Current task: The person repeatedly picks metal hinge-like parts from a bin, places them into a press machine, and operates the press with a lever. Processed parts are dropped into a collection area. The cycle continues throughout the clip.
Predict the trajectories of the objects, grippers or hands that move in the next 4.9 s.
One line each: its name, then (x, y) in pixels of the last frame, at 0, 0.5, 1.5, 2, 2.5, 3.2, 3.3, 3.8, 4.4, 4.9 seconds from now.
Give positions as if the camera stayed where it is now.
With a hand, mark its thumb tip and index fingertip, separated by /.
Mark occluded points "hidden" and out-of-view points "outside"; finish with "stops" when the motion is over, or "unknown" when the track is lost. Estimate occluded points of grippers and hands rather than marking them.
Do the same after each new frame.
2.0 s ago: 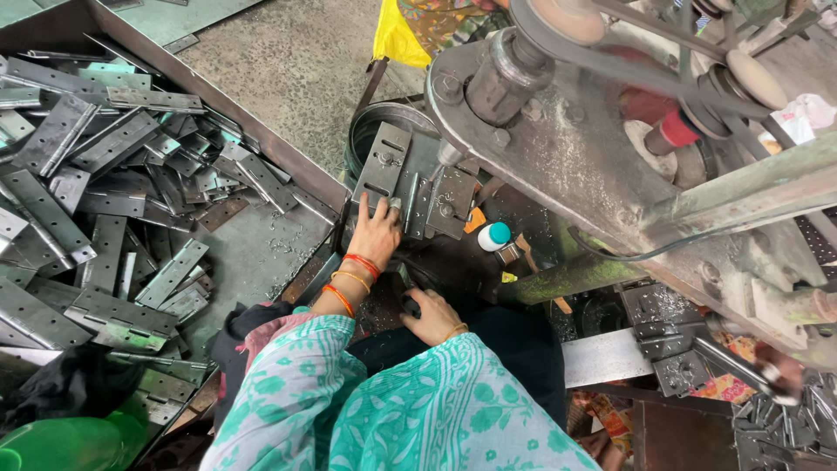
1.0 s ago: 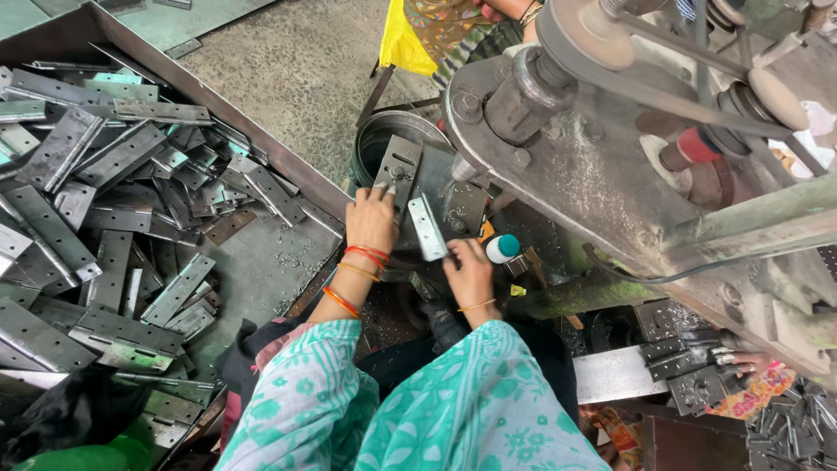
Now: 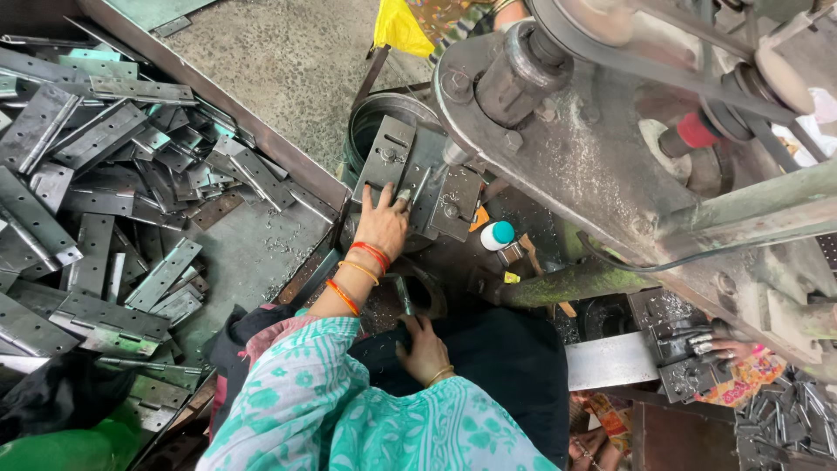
metal press lever with black grip: (405, 304) (408, 294) (403, 297) (407, 292) (405, 294) (398, 279) (397, 278) (402, 277) (400, 280) (405, 271)
steel hinge: (420, 190) (423, 174) (423, 161) (430, 154) (421, 156) (421, 156) (421, 156) (421, 156) (421, 156) hidden
steel hinge: (163, 273) (163, 273) (163, 273) (163, 273) (163, 273) (189, 262) (213, 266) (228, 261) (385, 200) (413, 189)
left hand: (401, 224)/(404, 209) (409, 209)/(409, 197) (412, 206)/(410, 190) (417, 194)/(415, 178) (392, 193)/(387, 179) (220, 269)/(204, 252) (230, 265)/(222, 245) (229, 262)/(225, 242) (367, 193)/(368, 166) (393, 235)/(398, 214)
right hand: (398, 349)/(402, 317) (404, 335)/(409, 310) (396, 340)/(400, 314) (405, 332)/(411, 307) (404, 329)/(405, 303) (409, 314)/(409, 292) (408, 314)/(408, 292) (408, 316)/(408, 294) (399, 322)/(401, 297) (405, 310)/(407, 287)

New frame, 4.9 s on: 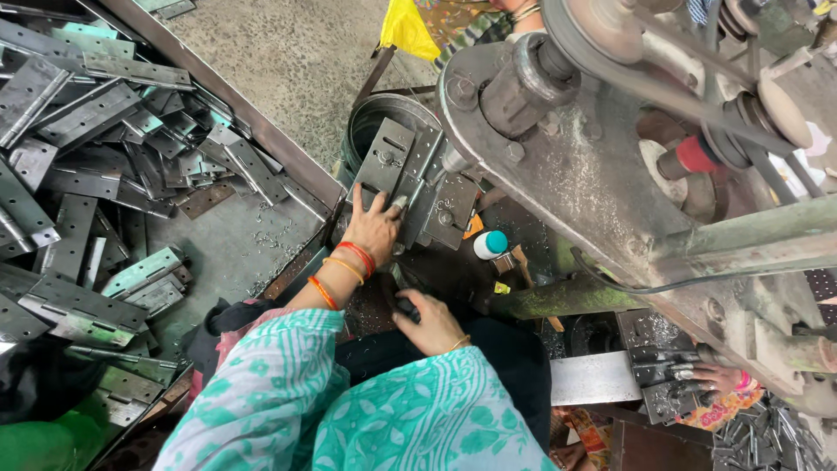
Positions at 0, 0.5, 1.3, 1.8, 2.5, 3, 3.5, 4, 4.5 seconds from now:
metal press lever with black grip: (399, 279) (392, 304) (395, 296) (394, 291) (397, 283) (397, 303) (394, 288) (397, 283) (394, 281)
steel hinge: (415, 196) (413, 186) (419, 169) (420, 166) (421, 160) (432, 153) (413, 185) (420, 177) (408, 212)
left hand: (388, 240)/(395, 219) (395, 224)/(398, 208) (406, 208)/(402, 199) (407, 202)/(408, 192) (408, 200)/(410, 184) (413, 189)/(415, 174) (392, 239)/(385, 236) (407, 214)/(404, 196) (386, 244)/(386, 231)
right hand: (396, 319)/(400, 295) (379, 345)/(384, 319) (384, 339)/(388, 316) (389, 337)/(396, 309) (395, 319)/(400, 296) (385, 344)/(391, 318) (390, 329)/(393, 303) stops

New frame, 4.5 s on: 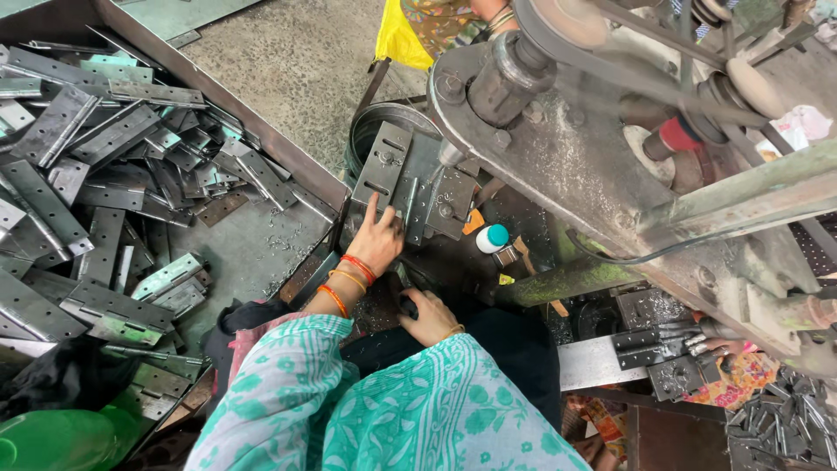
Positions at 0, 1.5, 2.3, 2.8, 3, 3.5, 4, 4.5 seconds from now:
metal press lever with black grip: (403, 277) (406, 274) (404, 278) (403, 297) (404, 279) (403, 295) (405, 293) (413, 277)
steel hinge: (411, 205) (417, 193) (416, 182) (419, 174) (420, 173) (424, 163) (426, 157) (425, 154)
left hand: (393, 241)/(392, 229) (398, 227)/(404, 210) (400, 215)/(400, 207) (407, 209)/(405, 203) (408, 206)/(406, 199) (414, 209)/(412, 194) (418, 197)/(413, 180) (394, 184)/(390, 171)
right hand: (401, 318)/(405, 294) (412, 310)/(418, 282) (404, 321)/(408, 295) (394, 336)/(398, 310) (404, 320)/(408, 295) (395, 335)/(399, 310) (397, 333)/(401, 310) (414, 316)/(415, 292)

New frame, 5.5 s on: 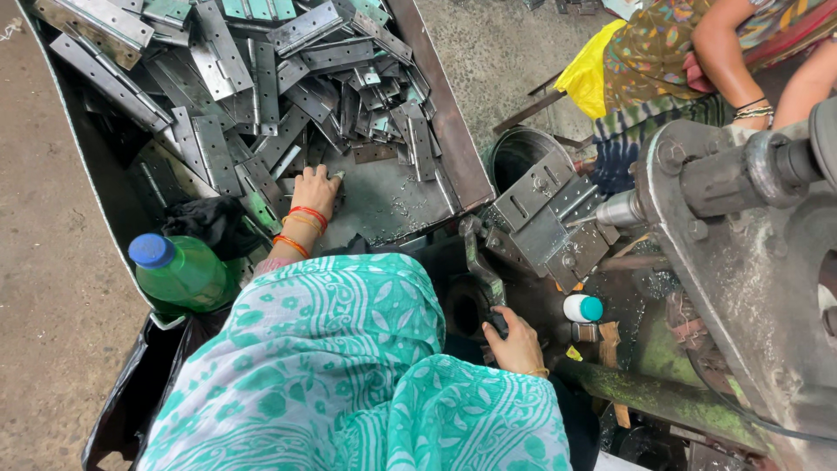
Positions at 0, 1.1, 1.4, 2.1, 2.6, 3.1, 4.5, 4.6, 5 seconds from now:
metal press lever with black grip: (494, 288) (493, 292) (495, 292) (493, 293) (493, 293) (472, 310) (468, 312) (471, 311) (490, 291)
steel hinge: (309, 187) (559, 205) (619, 253) (575, 244) (573, 226) (582, 220) (584, 206) stops
left hand: (327, 191)/(336, 180) (481, 192)/(503, 183) (525, 241)/(542, 239) (503, 263)/(521, 247) (513, 259)/(516, 244) (516, 250)/(526, 236) (529, 230)/(535, 221) (527, 232)/(533, 222) (532, 232)/(538, 216)
right hand: (485, 324)/(495, 307) (474, 323)/(485, 306) (476, 325)/(488, 305) (472, 324)/(483, 306) (472, 325)/(485, 306) (442, 343)/(456, 322) (443, 348)/(458, 327) (447, 339)/(460, 318) (472, 327)/(485, 308)

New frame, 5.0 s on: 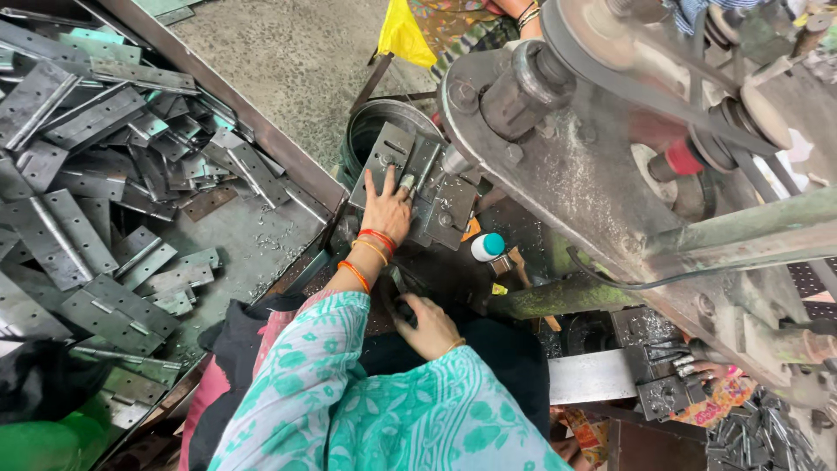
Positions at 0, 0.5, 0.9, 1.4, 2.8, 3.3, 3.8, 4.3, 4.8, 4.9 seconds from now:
metal press lever with black grip: (399, 283) (395, 309) (396, 286) (398, 283) (403, 284) (401, 284) (396, 302) (398, 299) (399, 289) (400, 286)
steel hinge: (425, 170) (429, 166) (419, 176) (413, 209) (410, 223) (415, 206) (415, 195) (417, 182) (420, 180) (424, 176)
left hand: (409, 209)/(409, 191) (410, 200)/(412, 183) (404, 215)/(399, 206) (393, 240)/(393, 227) (376, 212)/(384, 189) (395, 236)/(401, 219) (395, 228)/(401, 213) (402, 216)/(403, 201) (406, 214)/(406, 202) (410, 209)/(410, 198)
right hand: (397, 325)/(401, 301) (383, 352)/(386, 328) (393, 326)/(398, 303) (393, 321)/(399, 297) (413, 263)/(407, 252) (405, 313)/(413, 284) (386, 348)/(390, 320) (389, 341)/(397, 314) (396, 331)/(403, 304) (400, 327)/(404, 304)

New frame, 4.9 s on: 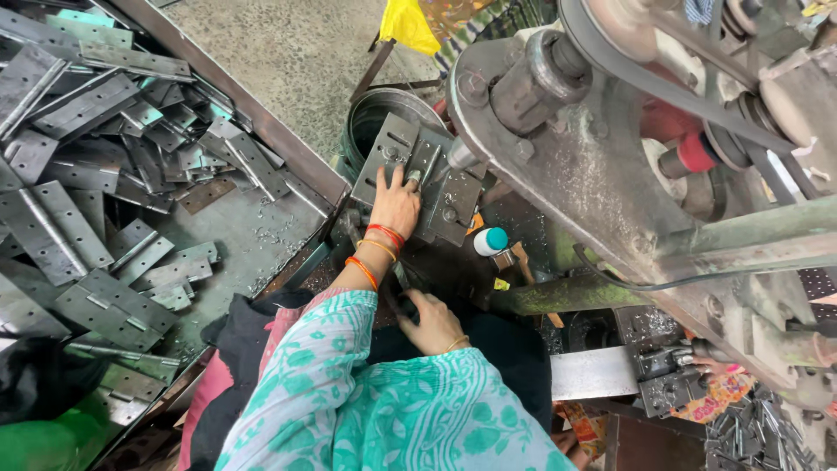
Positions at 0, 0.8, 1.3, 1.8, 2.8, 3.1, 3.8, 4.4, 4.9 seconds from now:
metal press lever with black grip: (403, 279) (402, 276) (403, 294) (400, 276) (392, 276) (394, 279) (393, 299) (398, 275) (398, 279)
steel hinge: (116, 311) (116, 311) (116, 311) (116, 311) (239, 224) (414, 207) (416, 189) (416, 174) (418, 171)
left hand: (413, 199)/(413, 188) (419, 197)/(415, 179) (419, 190)/(420, 169) (191, 257)/(188, 248) (245, 237)/(259, 228) (404, 240)/(413, 227) (399, 227)/(408, 213) (408, 206)/(402, 205) (404, 205)/(401, 198)
right hand: (403, 320)/(407, 296) (403, 320)/(408, 296) (394, 334)/(397, 314) (410, 313)/(411, 290) (389, 317)/(392, 293) (390, 317)/(393, 293) (381, 342)/(388, 313) (400, 315)/(401, 295) (393, 321)/(397, 296)

